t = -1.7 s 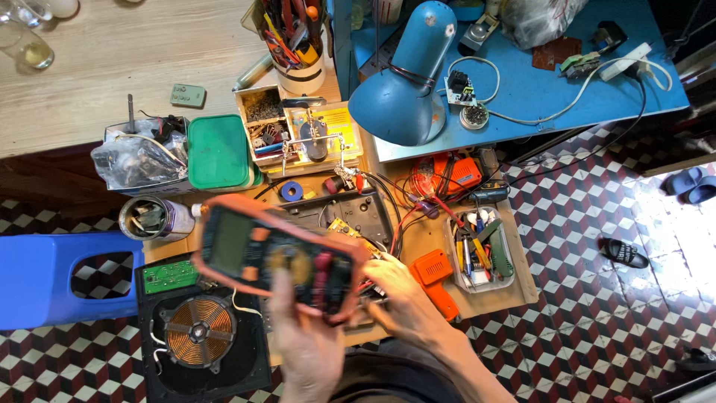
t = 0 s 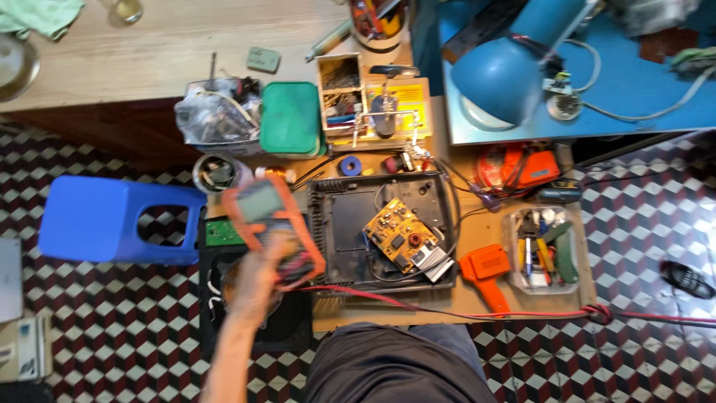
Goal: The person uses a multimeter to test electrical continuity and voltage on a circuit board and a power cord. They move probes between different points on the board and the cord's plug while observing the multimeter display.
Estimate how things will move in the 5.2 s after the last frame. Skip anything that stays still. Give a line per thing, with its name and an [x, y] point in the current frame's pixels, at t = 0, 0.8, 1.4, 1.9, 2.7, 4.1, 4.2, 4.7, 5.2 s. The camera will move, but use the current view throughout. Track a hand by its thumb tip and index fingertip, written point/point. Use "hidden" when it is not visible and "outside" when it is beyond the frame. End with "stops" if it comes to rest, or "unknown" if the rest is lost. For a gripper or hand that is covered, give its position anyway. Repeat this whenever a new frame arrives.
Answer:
orange digital multimeter: [274, 232] [342, 205] [342, 209] [351, 206] [345, 205] [345, 199] stops
red and black test probes: hidden [503, 317] [441, 307] [414, 269] [425, 271] [411, 275] [468, 272] [403, 208] [387, 218]
left hand: [276, 241]/[293, 241] [343, 213]/[331, 203] [342, 218]/[342, 232] [350, 216]/[349, 221] [345, 216]/[338, 218] [363, 215]/[358, 208] [388, 218]/[386, 223] [416, 205]/[422, 205] [400, 208]/[403, 212]
right hand: [709, 300]/[707, 283] [504, 330]/[497, 315] [432, 320]/[434, 319] [406, 290]/[400, 283] [421, 287]/[411, 284] [416, 290]/[419, 290] [407, 296]/[429, 304] [385, 334]/[393, 311] [555, 241]/[552, 233]

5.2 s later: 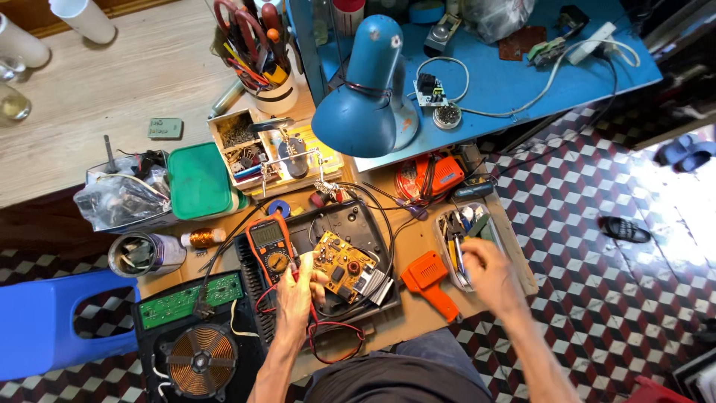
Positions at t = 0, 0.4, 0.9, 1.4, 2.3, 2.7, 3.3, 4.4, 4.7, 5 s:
red and black test probes: [298, 272] [361, 263] [376, 290] [380, 291] [370, 322] [384, 292] [353, 305] [276, 241] [275, 233] [274, 224]
black power cord plug: [601, 52] [601, 52] [601, 52] [601, 52] [601, 52] [601, 52] [601, 147] [489, 245] [414, 267] [418, 249]
left hand: [306, 260]/[316, 260] [376, 252]/[373, 267] [384, 283]/[378, 290] [386, 292]/[382, 301] [378, 320]/[372, 324] [390, 297]/[385, 296] [361, 302]/[361, 308] [289, 237]/[297, 251] [268, 217]/[274, 224] [296, 182]/[300, 191]
right hand: [466, 255]/[465, 246] [493, 192]/[491, 193] [478, 189]/[475, 177] [491, 185]/[491, 176] [381, 251]/[384, 256] [426, 235]/[425, 243] [568, 146]/[557, 140] [464, 226]/[469, 213] [412, 254]/[407, 242] [442, 223]/[446, 213]

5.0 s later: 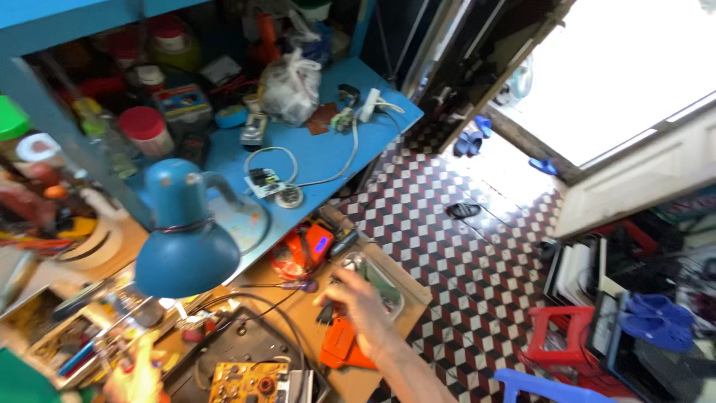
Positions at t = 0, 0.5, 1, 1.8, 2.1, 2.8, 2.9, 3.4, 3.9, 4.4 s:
red and black test probes: outside [143, 387] [164, 379] [176, 365] [176, 363] [164, 356] stops
black power cord plug: [328, 310] [273, 354] [264, 364] [264, 357] stops
small circuit board: [189, 345] [189, 345] [189, 345] [189, 345] [193, 363] [188, 364] [186, 364] [184, 365] [185, 366] [185, 357]
left hand: [152, 339]/[166, 343] [157, 366]/[164, 368] [173, 363]/[183, 356] [184, 353]/[199, 359] [189, 352]/[199, 348] [177, 345]/[194, 337] [174, 344]/[190, 333] [174, 343]/[199, 340] [178, 341]/[195, 338] [176, 337]/[197, 331]
right hand: [330, 288]/[329, 270] [276, 328]/[269, 331] [247, 337]/[246, 337] stops

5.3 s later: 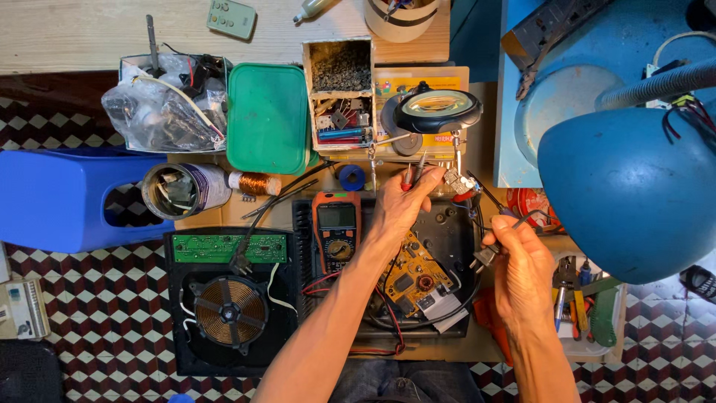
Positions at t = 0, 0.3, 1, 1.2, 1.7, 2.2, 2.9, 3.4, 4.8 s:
red and black test probes: [413, 174] [412, 176] [415, 183] [418, 178] [431, 181] [432, 183] [433, 184] [435, 184] [427, 157]
black power cord plug: [484, 256] [472, 242] [472, 255] [489, 264] [486, 246] [467, 216] [466, 215] [468, 218] [454, 218]
left hand: [439, 173]/[438, 179] [438, 178]/[440, 180] [437, 184]/[431, 182] [440, 180]/[434, 173] [456, 188]/[453, 169] [459, 191]/[455, 173] [461, 192]/[453, 175] [465, 192]/[452, 177] [455, 156]/[439, 170]
right hand: [500, 222]/[495, 221] [480, 207]/[481, 210] [490, 235]/[490, 222] [502, 257]/[507, 236] [500, 230]/[501, 220] [479, 197]/[481, 197] [479, 197]/[482, 195] [481, 198]/[482, 190] [468, 195]/[463, 192]

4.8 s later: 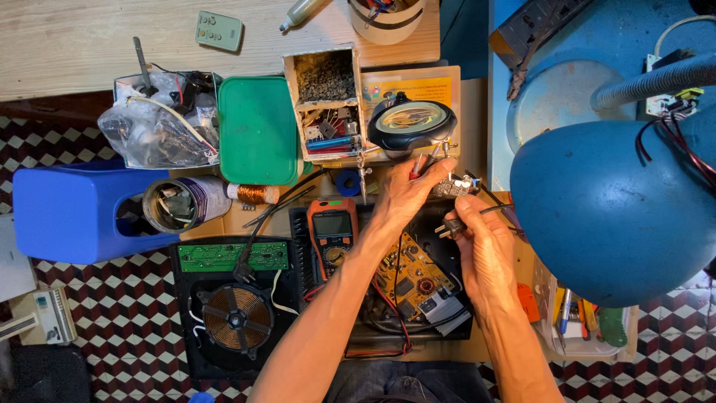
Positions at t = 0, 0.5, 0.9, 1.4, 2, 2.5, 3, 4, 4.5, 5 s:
red and black test probes: [423, 163] [420, 162] [421, 163] [419, 164] [416, 208] [417, 222] [418, 224] [421, 211] [409, 198] [419, 160]
black power cord plug: [452, 226] [453, 221] [454, 220] [452, 221] [459, 241] [453, 244] hidden hidden [446, 233] [439, 220]
small circuit board: [456, 186] [455, 185] [455, 185] [452, 187] [462, 214] [456, 225] hidden hidden [453, 203] [446, 196]
left hand: [450, 163]/[436, 176] [451, 164]/[445, 171] [449, 164]/[446, 171] [447, 164]/[443, 170] [443, 207]/[442, 219] [448, 229]/[453, 214] [449, 229]/[452, 211] [447, 215]/[447, 193] [437, 202]/[436, 197] [451, 163]/[447, 166]
right hand: [465, 202]/[460, 199] [465, 193]/[457, 193] [464, 194]/[456, 194] [462, 196]/[456, 198] [469, 228]/[470, 214] [466, 241]/[473, 229] [470, 250]/[479, 239] [473, 240]/[483, 228] [460, 215]/[465, 203] [455, 199]/[443, 205]

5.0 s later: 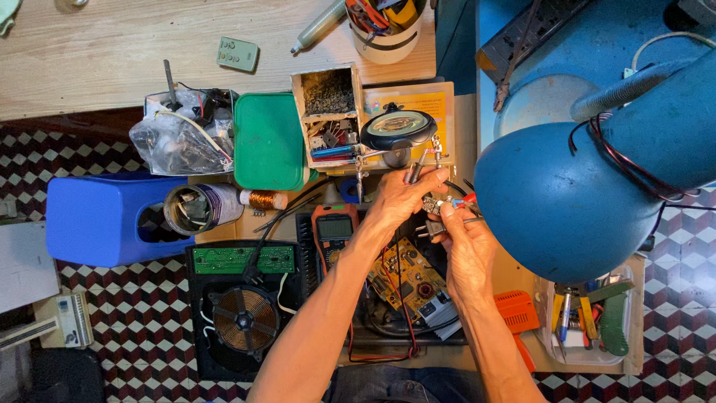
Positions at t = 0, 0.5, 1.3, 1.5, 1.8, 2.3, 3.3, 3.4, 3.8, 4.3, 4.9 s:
black power cord plug: [433, 227] [444, 216] [442, 209] stops
small circuit board: [440, 205] [453, 196] [449, 193] stops
right hand: [447, 208]/[437, 213] [462, 197]/[452, 200] [455, 193]/[450, 198] [455, 195]/[450, 199] [455, 194]/[448, 199] [455, 193]/[448, 198] stops

